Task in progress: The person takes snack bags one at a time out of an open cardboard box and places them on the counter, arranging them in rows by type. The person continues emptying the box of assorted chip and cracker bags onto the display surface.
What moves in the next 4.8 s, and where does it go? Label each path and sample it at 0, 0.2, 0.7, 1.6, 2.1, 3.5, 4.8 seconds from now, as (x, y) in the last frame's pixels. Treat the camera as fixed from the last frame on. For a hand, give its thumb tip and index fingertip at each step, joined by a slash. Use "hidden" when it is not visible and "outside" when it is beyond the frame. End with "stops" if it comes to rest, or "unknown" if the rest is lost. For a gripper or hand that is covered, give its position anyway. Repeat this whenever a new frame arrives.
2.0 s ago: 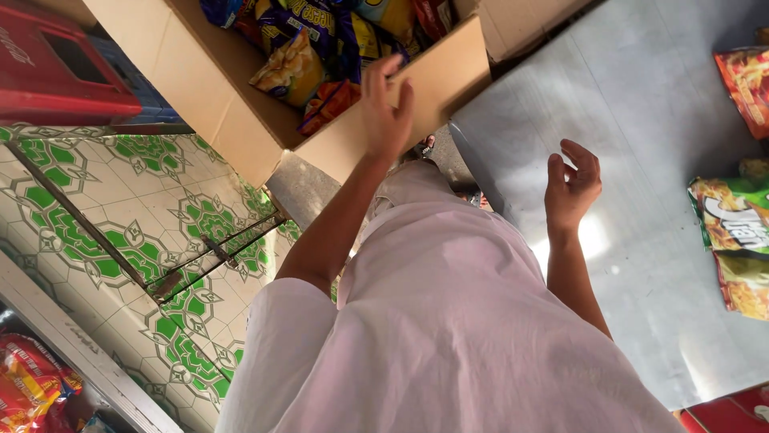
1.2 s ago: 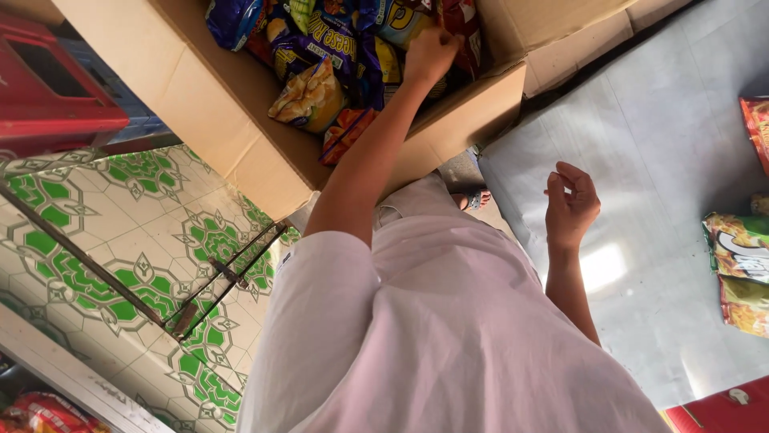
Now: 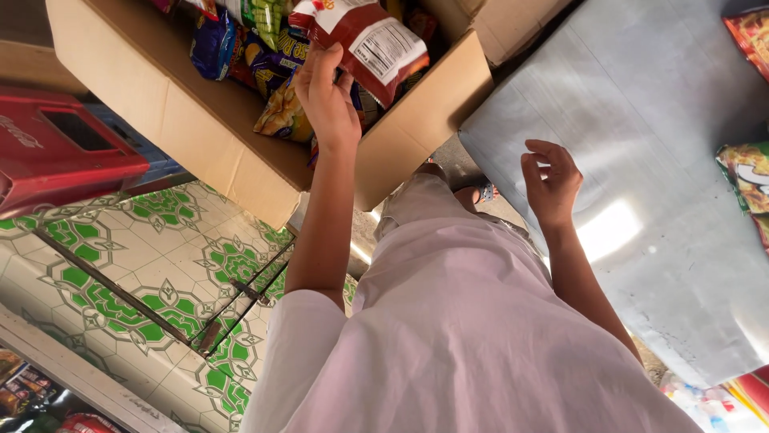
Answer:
dark red Piattos chip bag: (367, 43) (411, 55) (597, 170) (720, 253) (738, 254) (757, 231) (749, 234)
left hand: (334, 52)/(333, 70) (361, 59)/(361, 65) (555, 150)/(552, 157) (673, 224)/(662, 174) (691, 244)/(680, 214) (711, 227)/(717, 184) (512, 141)/(499, 119)
right hand: (527, 155)/(529, 145) (520, 167)/(534, 148) (544, 205)/(622, 181) (685, 269)/(715, 247) (705, 270)/(732, 250) (720, 239)/(757, 243) (636, 201)/(653, 193)

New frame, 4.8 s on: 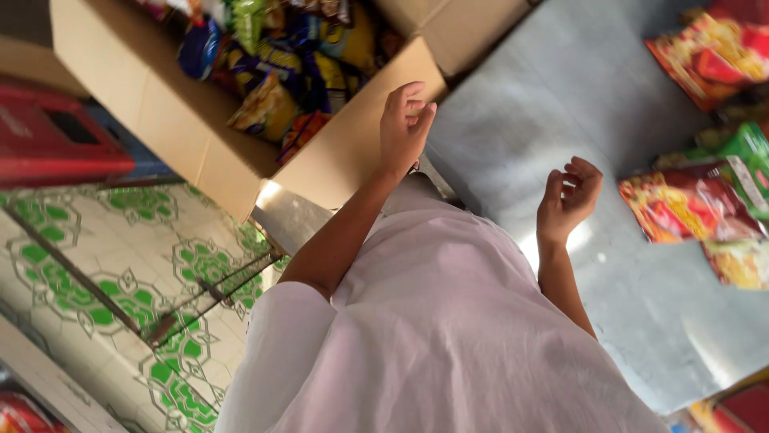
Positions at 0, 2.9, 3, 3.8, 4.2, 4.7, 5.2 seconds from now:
brown Mang Juan chicharron bag: hidden hidden outside (499, 140) (597, 212) (641, 258) (642, 289)
left hand: (434, 106)/(422, 84) outside outside (450, 78)/(454, 84) (549, 159)/(548, 163) (593, 213)/(591, 210) (638, 293)/(663, 246)
right hand: (558, 173)/(572, 164) (466, 145)/(473, 135) (464, 146)/(471, 136) (483, 202)/(526, 164) (599, 255)/(617, 225) (651, 289)/(676, 279) (642, 308)/(671, 288)

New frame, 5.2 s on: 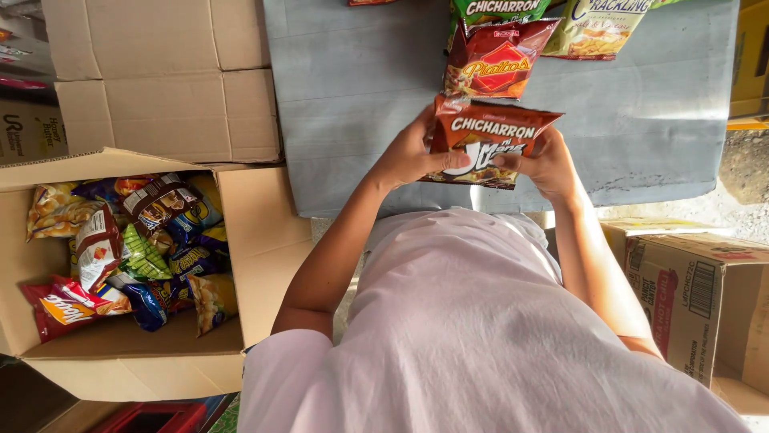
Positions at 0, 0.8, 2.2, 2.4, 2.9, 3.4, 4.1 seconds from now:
dark red Piattos chip bag: (495, 63) (495, 63) (495, 63) (494, 54) (499, 86) (571, 142) (561, 145)
brown Mang Juan chicharron bag: (489, 144) (496, 107) (402, 101) (363, 102) (389, 79) (492, 56) (508, 62)
left hand: (466, 162)/(457, 106) (478, 117)/(463, 93) (392, 119)/(379, 102) (356, 121)/(340, 105) (380, 97)/(364, 81) (473, 69)/(460, 48) (490, 71)/(475, 50)
right hand: (496, 161)/(503, 121) (504, 124)/(520, 91) (513, 82)/(558, 38) (500, 69)/(530, 34) (508, 100)/(528, 60) (583, 158)/(605, 130) (573, 160)/(590, 129)

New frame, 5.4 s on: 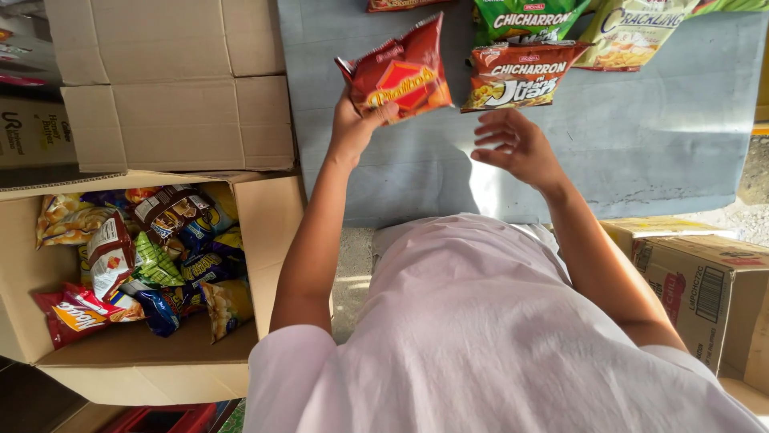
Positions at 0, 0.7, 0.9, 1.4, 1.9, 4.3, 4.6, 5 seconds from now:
dark red Piattos chip bag: (399, 79) (411, 19) (416, 18) (414, 19) (418, 3) stops
dark red Piattos chip bag: (109, 256) (109, 256) (109, 256) (109, 256) hidden (126, 296) (144, 297) (175, 294)
left hand: (395, 104)/(379, 78) (407, 42)/(387, 4) (407, 40)/(388, 0) (403, 39)/(356, 4) (322, 163)/(291, 160) (151, 263)/(138, 272) (176, 287)/(167, 283) (198, 289)/(193, 278)
right hand: (476, 157)/(482, 124) (487, 185)/(492, 167) (486, 186)/(491, 168) (480, 181)/(484, 163) (430, 180)/(426, 165) (342, 223)/(340, 210) (330, 225)/(329, 214) (307, 225)/(306, 213)

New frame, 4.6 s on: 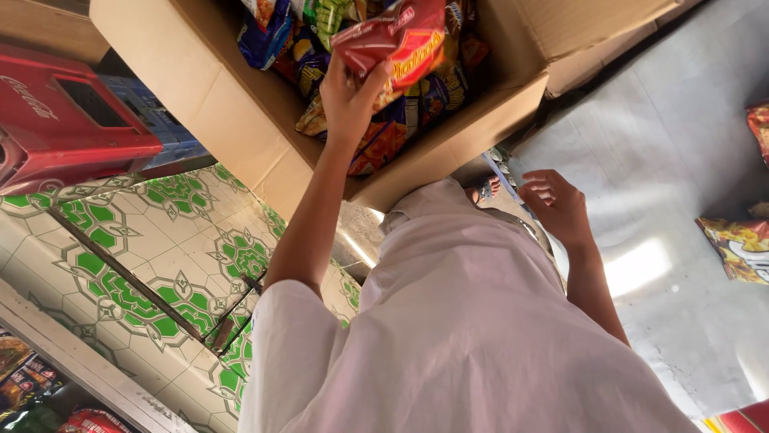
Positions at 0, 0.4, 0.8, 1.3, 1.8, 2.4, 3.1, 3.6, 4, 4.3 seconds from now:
dark red Piattos chip bag: (394, 46) (478, 110) (598, 177) (696, 223) (765, 202) (754, 196) (737, 198) stops
left hand: (384, 65)/(371, 45) (446, 114)/(444, 95) (573, 171)/(576, 149) (687, 212)/(682, 192) (759, 191)/(755, 171) (754, 188)/(756, 167) (721, 172)/(716, 145) (557, 177)/(555, 167) (471, 212)/(468, 202) (425, 225)/(423, 216)
right hand: (523, 190)/(526, 179) (548, 181)/(551, 169) (597, 224)/(618, 187) (678, 256)/(698, 233) (667, 283)/(676, 273) (659, 285)/(658, 277) (650, 272)/(651, 263) (631, 217)/(634, 204) (564, 175)/(568, 158) (509, 150)/(511, 144)

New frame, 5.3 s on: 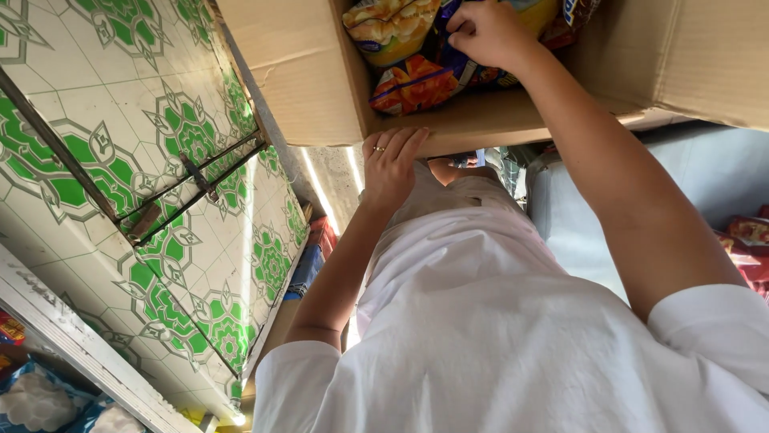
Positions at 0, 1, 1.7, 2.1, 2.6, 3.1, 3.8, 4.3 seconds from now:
brown Loaded snack bag: (579, 12) (579, 12) outside outside (609, 8) (719, 275) (717, 365) outside
left hand: (407, 149)/(423, 126) (409, 144)/(426, 124) (400, 137)/(415, 113) (404, 133)/(419, 106) (460, 120)/(453, 83) (594, 217)/(647, 143) (636, 307)/(649, 278) (721, 270)/(730, 252)
right hand: (452, 38)/(453, 26) (430, 22)/outside outside outside outside (679, 208)/(673, 209) (676, 310)/(670, 307) (703, 335)/(697, 322)

